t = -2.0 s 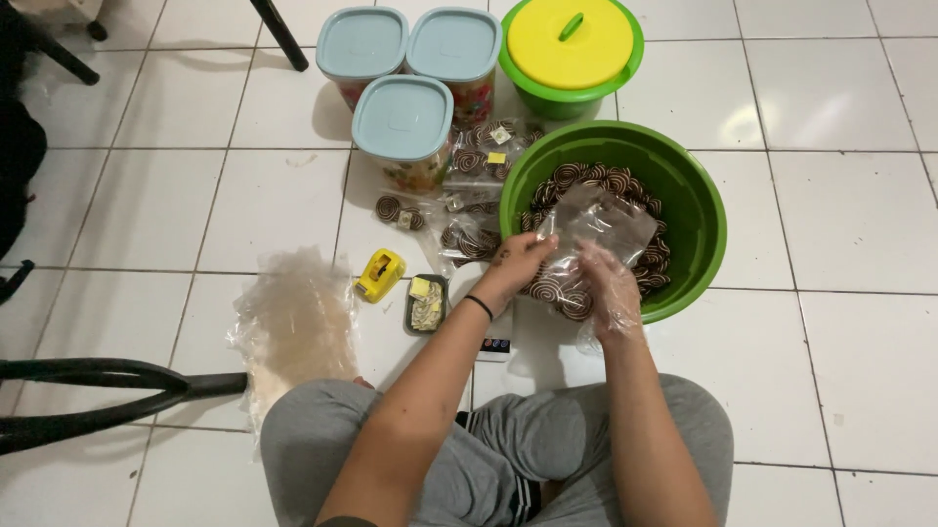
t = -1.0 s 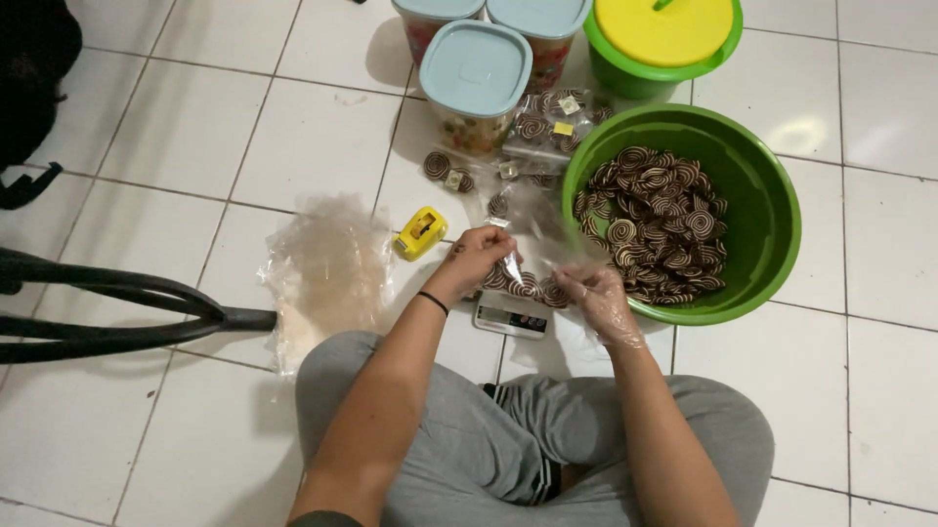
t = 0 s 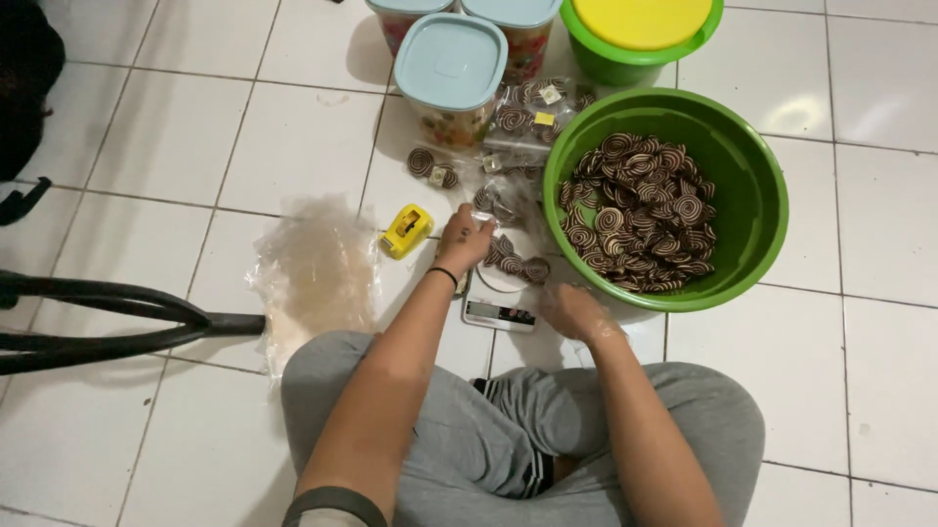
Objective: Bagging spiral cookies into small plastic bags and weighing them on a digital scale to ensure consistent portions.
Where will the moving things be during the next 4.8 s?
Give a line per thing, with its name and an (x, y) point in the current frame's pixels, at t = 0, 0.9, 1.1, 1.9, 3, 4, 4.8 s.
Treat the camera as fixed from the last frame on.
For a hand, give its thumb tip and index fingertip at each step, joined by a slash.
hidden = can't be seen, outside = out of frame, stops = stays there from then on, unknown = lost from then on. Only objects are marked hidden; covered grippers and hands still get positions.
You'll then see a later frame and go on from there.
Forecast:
clear plastic bag of spiral cookies: (516, 234) (520, 240) (517, 241) (511, 258) (501, 218) (407, 161) (467, 192)
left hand: (490, 220)/(473, 210) (488, 251)/(486, 247) (486, 250)/(485, 246) (485, 256)/(479, 255) (464, 188)/(465, 214) (323, 148)/(353, 169) (395, 168)/(415, 190)
right hand: (540, 312)/(544, 302) (547, 276)/(561, 280) (537, 273)/(556, 273) (538, 277)/(541, 277) (556, 242)/(554, 253) (462, 247)/(472, 250) (531, 244)/(540, 241)

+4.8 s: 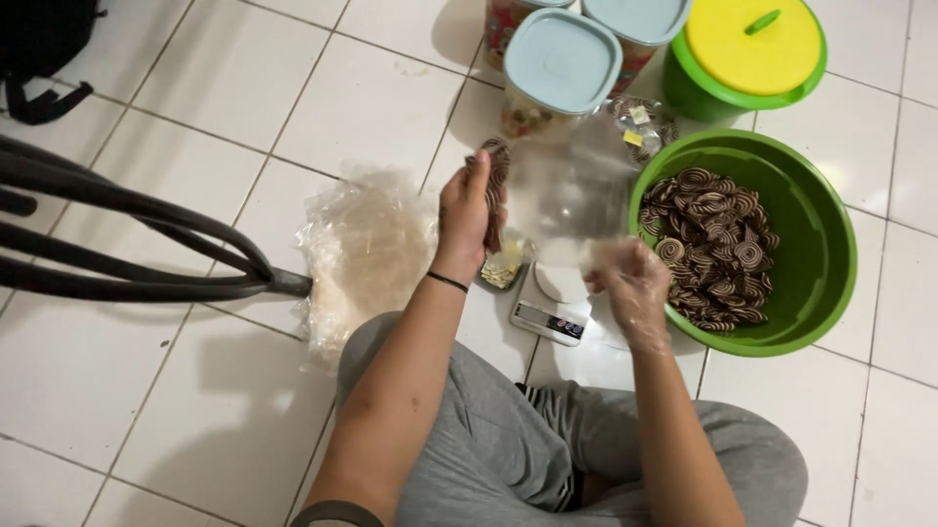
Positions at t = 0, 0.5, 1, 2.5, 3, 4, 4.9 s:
clear plastic bag of spiral cookies: (550, 193) (582, 254) (582, 289) (601, 291) (591, 304) (577, 296) (575, 291)
small square paper label: (592, 266) (627, 285) hidden hidden hidden (612, 300) hidden
left hand: (480, 154)/(492, 180) (553, 217)/(544, 240) (603, 273)/(559, 299) (583, 281)/(579, 302) (601, 297)/(589, 319) (550, 240)/(547, 265) (565, 252)/(561, 273)
right hand: (595, 257)/(605, 256) (638, 284)/(625, 285) (580, 301)/(586, 309) (637, 290)/(645, 294) (588, 298)/(592, 301) (602, 299)/(611, 295) (569, 291)/(580, 303)

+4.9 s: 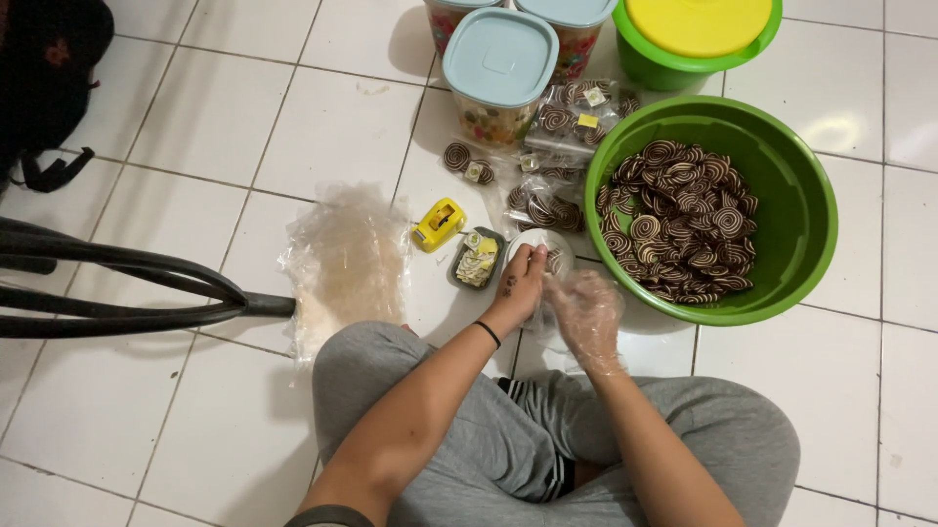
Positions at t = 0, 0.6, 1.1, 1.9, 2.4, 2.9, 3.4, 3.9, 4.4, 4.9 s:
clear plastic bag of spiral cookies: (554, 281) (559, 276) (548, 249) (590, 292) (581, 280) (568, 286) (560, 290) (578, 273) (580, 276) (569, 277)
small square paper label: hidden hidden hidden (578, 324) (577, 313) (578, 319) (573, 325) (580, 308) (582, 309) (564, 306)
left hand: (541, 245)/(543, 266) (526, 228)/(529, 252) (493, 215)/(502, 236) (566, 295)/(571, 286) (555, 265)/(549, 268) (532, 242)/(535, 209) (511, 249)/(519, 255) (530, 232)/(543, 233) (546, 242)/(547, 252) (527, 233)/(539, 237)
right hand: (544, 281)/(558, 292) (613, 274)/(604, 265) (582, 270)/(588, 245) (637, 266)/(627, 267) (594, 287)/(591, 290) (590, 295)/(590, 299) (577, 301)/(576, 306) (596, 280)/(589, 283) (599, 275)/(588, 284) (595, 283)/(593, 279)

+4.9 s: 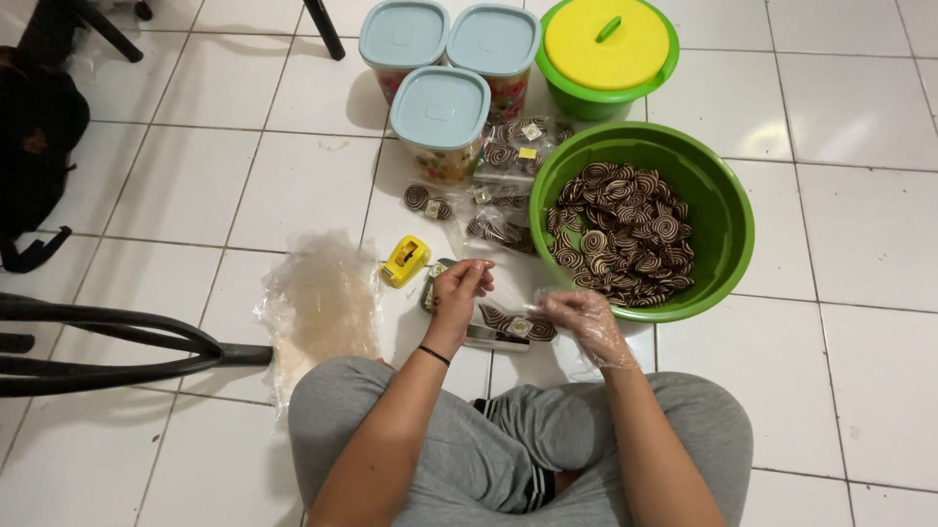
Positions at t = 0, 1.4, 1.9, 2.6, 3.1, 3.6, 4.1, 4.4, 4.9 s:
clear plastic bag of spiral cookies: (520, 300) (520, 289) (538, 286) (534, 277) (527, 286) (532, 284) (534, 283) (528, 282) (526, 300)
small square paper label: (519, 326) hidden (537, 324) (529, 319) (530, 325) (537, 323) (542, 323) (535, 321) hidden
left hand: (479, 264)/(490, 267) (476, 264)/(494, 276) (503, 274)/(513, 284) (491, 266)/(500, 268) (485, 264)/(492, 263) (495, 268)/(501, 268) (498, 273)/(497, 279) (492, 271)/(484, 273) (508, 282)/(506, 283)
right hand: (542, 302)/(541, 299) (552, 298)/(554, 303) (571, 273)/(575, 282) (560, 287)/(555, 292) (547, 297)/(543, 303) (560, 291)/(560, 298) stops

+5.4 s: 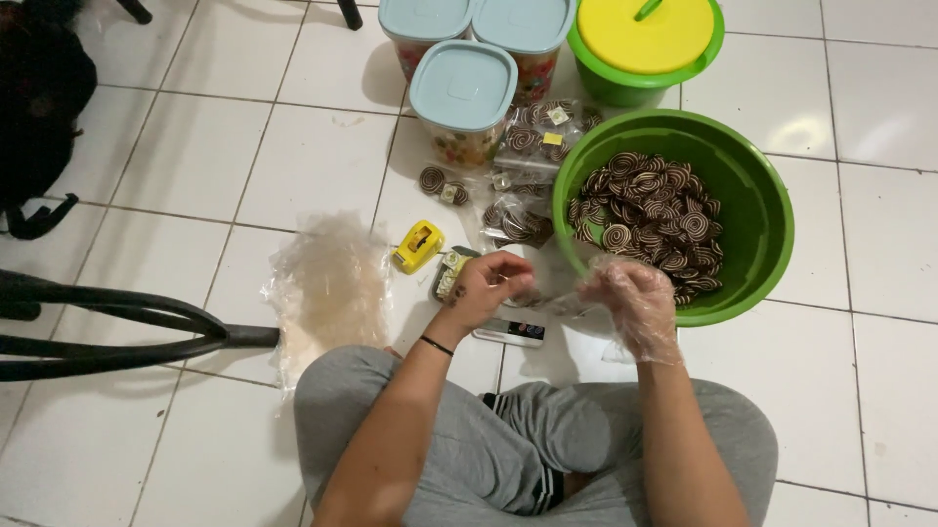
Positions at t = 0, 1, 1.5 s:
clear plastic bag of spiral cookies: (557, 288) (552, 264) (549, 264)
left hand: (535, 280)/(535, 272) (504, 252)/(514, 267) (506, 253)/(521, 269)
right hand: (608, 272)/(608, 276) (594, 273)/(600, 272) (588, 269)/(592, 265)

